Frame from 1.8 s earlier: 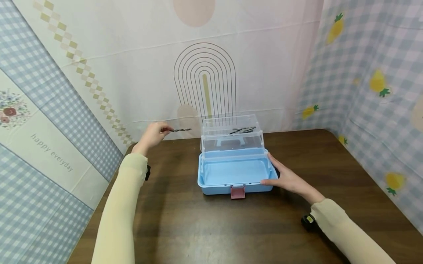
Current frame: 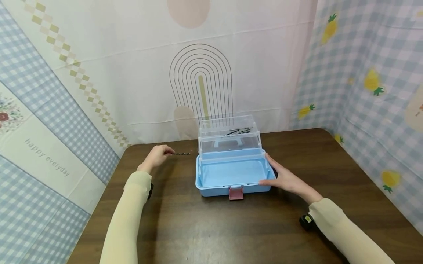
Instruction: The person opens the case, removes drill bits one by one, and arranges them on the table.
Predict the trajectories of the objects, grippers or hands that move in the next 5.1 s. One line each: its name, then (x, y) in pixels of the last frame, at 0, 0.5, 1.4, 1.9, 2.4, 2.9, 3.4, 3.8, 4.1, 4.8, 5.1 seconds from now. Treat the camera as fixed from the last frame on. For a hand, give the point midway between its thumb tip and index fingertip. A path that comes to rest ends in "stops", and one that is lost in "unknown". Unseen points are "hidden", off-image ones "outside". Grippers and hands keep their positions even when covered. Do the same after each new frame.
left hand: (174, 154) (175, 156) (178, 158) (179, 159) (177, 158) (177, 158) (178, 156) (177, 154) (177, 155) (188, 143) (193, 133)

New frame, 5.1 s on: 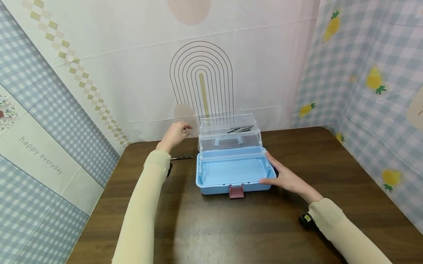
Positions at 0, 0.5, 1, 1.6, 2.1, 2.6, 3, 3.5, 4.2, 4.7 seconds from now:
left hand: (193, 131) (210, 123) (221, 125) (225, 129) (224, 132) (224, 132) (224, 132) (225, 132) (222, 130) (221, 126)

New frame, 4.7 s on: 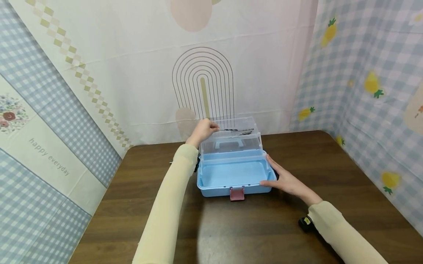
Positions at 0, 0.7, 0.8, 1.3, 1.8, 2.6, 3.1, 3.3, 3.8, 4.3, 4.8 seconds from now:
medium metal drill bit: (227, 130) (204, 123) (200, 122) (184, 123) (180, 133) (181, 155) (182, 165) stops
left hand: (221, 129) (198, 123) (193, 122) (177, 124) (173, 134) (174, 153) (176, 163) (175, 165) (174, 168) stops

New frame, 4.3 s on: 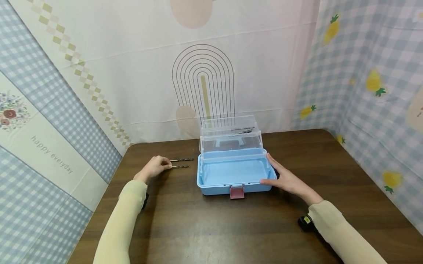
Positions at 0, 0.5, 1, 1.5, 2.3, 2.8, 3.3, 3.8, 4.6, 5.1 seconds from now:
left hand: (173, 166) (173, 166) (173, 166) (173, 167) (174, 167) (174, 168) (176, 162) (182, 145) (194, 128) (203, 121)

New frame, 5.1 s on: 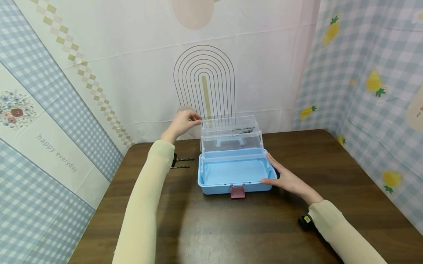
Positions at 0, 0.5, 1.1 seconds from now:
left hand: (204, 121) (219, 122) (225, 115)

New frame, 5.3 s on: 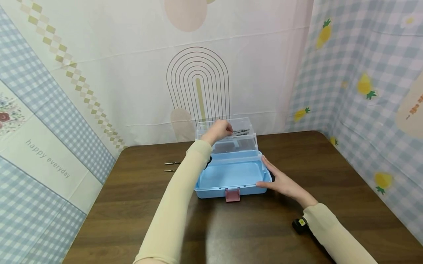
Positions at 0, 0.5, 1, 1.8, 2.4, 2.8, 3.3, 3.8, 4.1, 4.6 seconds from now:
thin metal drill bit: (240, 131) (240, 131) (237, 131) (236, 131) (229, 128) (222, 128) (213, 129) (206, 133) (199, 135) (188, 141)
left hand: (234, 133) (234, 133) (229, 135) (226, 134) (223, 129) (216, 129) (206, 130) (199, 134) (193, 137) (181, 143)

